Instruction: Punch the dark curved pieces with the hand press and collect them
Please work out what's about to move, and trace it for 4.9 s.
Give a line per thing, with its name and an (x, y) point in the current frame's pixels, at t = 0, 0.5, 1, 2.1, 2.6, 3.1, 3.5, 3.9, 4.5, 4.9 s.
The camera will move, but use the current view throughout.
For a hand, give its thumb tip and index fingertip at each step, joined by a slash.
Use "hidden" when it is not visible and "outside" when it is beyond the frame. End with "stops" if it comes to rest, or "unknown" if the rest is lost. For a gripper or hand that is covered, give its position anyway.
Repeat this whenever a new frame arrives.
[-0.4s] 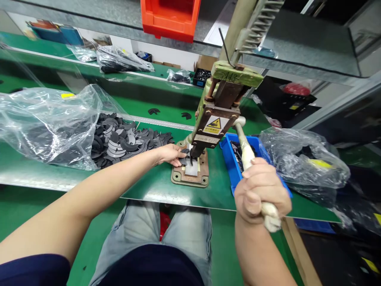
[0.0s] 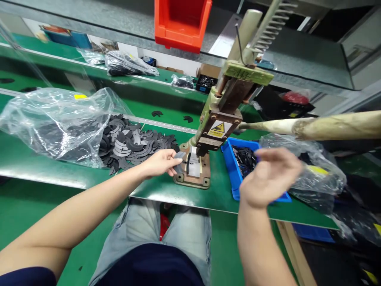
dark curved piece with black strip: (188, 162) (189, 187) (185, 183) hidden hidden hidden hidden hidden hidden hidden
dark curved piece: (179, 162) (178, 186) (180, 186) hidden hidden hidden hidden hidden hidden hidden
small black strip: hidden hidden hidden hidden hidden hidden hidden (238, 167) (261, 166) (191, 204)
left hand: (186, 161)/(175, 162) (188, 184)/(174, 184) (183, 180)/(175, 179) (178, 190)/(172, 193) (178, 191)/(172, 194) (179, 195)/(174, 196) (179, 195)/(173, 196) (179, 194)/(173, 196) (177, 186)/(173, 189) (187, 210)/(191, 201)
right hand: (253, 158)/(268, 148) (182, 185)/(184, 185) (185, 189)/(183, 187) unknown

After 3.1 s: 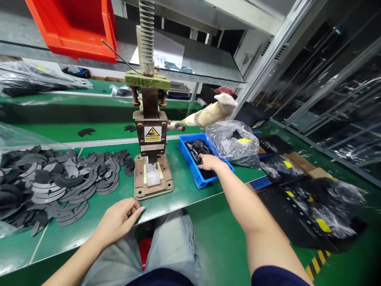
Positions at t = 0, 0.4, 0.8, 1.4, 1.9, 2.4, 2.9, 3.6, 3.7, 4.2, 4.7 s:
cream press lever handle: (205, 117) (205, 117) (205, 117) (205, 117) (205, 117) (205, 117) (196, 114) (184, 154) stops
small black strip: hidden hidden (194, 157) (205, 151) (148, 213) (149, 205) (147, 166) (149, 165) stops
left hand: (142, 209)/(137, 213) (142, 209)/(137, 213) (141, 208)/(137, 213) (135, 201)/(132, 206) (145, 221)/(147, 210) (141, 210)/(145, 207) (141, 169)/(146, 167) (143, 169)/(149, 168) (139, 167)/(145, 165) (125, 170)/(130, 159) (124, 161)/(127, 159)

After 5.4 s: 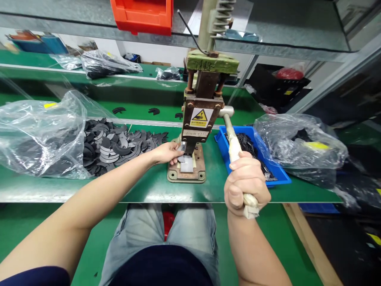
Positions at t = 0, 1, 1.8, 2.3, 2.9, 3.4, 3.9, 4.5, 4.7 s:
cream press lever handle: (235, 149) (235, 148) (234, 148) (232, 147) (232, 148) (232, 148) (233, 148) (296, 96) (296, 96)
small black strip: (188, 155) (188, 155) (188, 155) (188, 155) (188, 155) (188, 155) (188, 155) (186, 168) (188, 181)
dark curved piece: (181, 153) (184, 153) (184, 153) (184, 153) (184, 153) (184, 153) (184, 153) (179, 166) (184, 182)
dark curved piece: hidden (163, 144) (158, 180) (156, 177) (177, 151) (177, 152) (178, 153) (165, 169) (167, 184)
left hand: (187, 153)/(179, 154) (163, 148)/(164, 142) (163, 193)/(165, 174) (160, 180)/(163, 176) (182, 151)/(178, 152) (184, 153)/(177, 154) (184, 154)/(179, 154) (173, 168)/(163, 171) (176, 181)/(167, 184)
right hand: (232, 185)/(232, 191) (231, 184)/(233, 189) (231, 184)/(232, 188) (230, 183)/(232, 188) (230, 183)/(232, 188) (231, 183)/(233, 188) (235, 182)/(237, 187) (192, 172)/(195, 163) (173, 186)/(176, 181)

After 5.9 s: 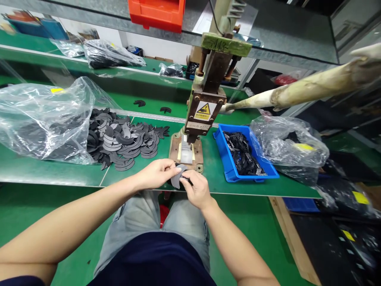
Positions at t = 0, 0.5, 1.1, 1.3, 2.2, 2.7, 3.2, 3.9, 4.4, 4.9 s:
cream press lever handle: (283, 95) (283, 95) (283, 95) (283, 95) (283, 95) (283, 95) (283, 95) (283, 95) (287, 93) (255, 130)
dark curved piece: (180, 172) (179, 182) (228, 126) hidden hidden hidden hidden hidden hidden hidden
dark curved piece: (176, 177) (176, 185) (227, 127) hidden hidden hidden hidden hidden hidden hidden
small black strip: hidden hidden hidden hidden (237, 160) (250, 152) (189, 177) (183, 179) (185, 147) (186, 146)
left hand: (181, 169)/(169, 176) (183, 179)/(185, 182) (175, 179)/(169, 184) (174, 179)/(168, 184) (175, 181)/(171, 185) (172, 175)/(168, 179) (184, 186)/(186, 177) (185, 184)/(180, 180) (183, 147)/(185, 148) (183, 147)/(186, 149)
right hand: (182, 180)/(180, 178) (191, 180)/(188, 180) (231, 120)/(232, 121) (236, 106)/(238, 102) (234, 161)/(236, 160) (249, 153)/(248, 152) (199, 174)/(194, 175) (187, 180)/(184, 176) (320, 79)/(314, 57) (259, 139)/(256, 152)

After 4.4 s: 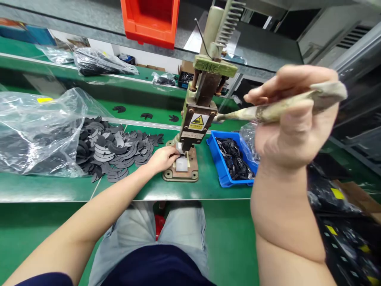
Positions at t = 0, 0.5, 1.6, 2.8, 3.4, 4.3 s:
cream press lever handle: (268, 112) (244, 143) (226, 149) stops
dark curved piece: hidden hidden (162, 140) (173, 150) (177, 152) (181, 154)
left hand: (178, 155)/(180, 156) (178, 155)/(181, 157) (161, 145)/(162, 139) (177, 150)/(169, 153) (183, 154)/(180, 153) (165, 144)/(169, 136)
right hand: (292, 105)/(286, 85) (248, 150)/(246, 162) (224, 177)/(224, 184) stops

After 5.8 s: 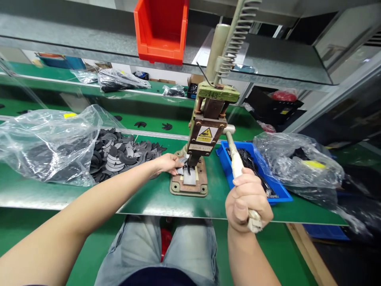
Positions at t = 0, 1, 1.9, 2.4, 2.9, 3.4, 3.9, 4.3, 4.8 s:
cream press lever handle: (238, 164) (285, 127) stops
small black strip: (192, 168) (193, 196) (195, 203) (215, 181) hidden hidden hidden hidden hidden
dark curved piece: (189, 166) (189, 193) (182, 198) (209, 184) hidden hidden hidden hidden hidden
dark curved piece: (181, 164) (176, 195) (185, 196) (209, 186) hidden hidden hidden hidden hidden
small black strip: hidden hidden hidden hidden hidden (242, 179) (254, 166) (194, 202) (187, 206)
left hand: (188, 166)/(179, 166) (187, 195)/(174, 195) (186, 195)/(178, 193) (183, 200)/(175, 205) (181, 205)/(174, 210) (181, 206)/(175, 209) (181, 204)/(177, 207) (194, 204)/(190, 203) (185, 201)/(180, 206)
right hand: (237, 200)/(236, 208) (184, 195)/(184, 195) (189, 205)/(186, 202) (218, 177)/(218, 180) (237, 132)/(238, 131) (239, 181)/(242, 179) (257, 169)/(250, 164) (197, 199)/(192, 193) (193, 209)/(187, 201)

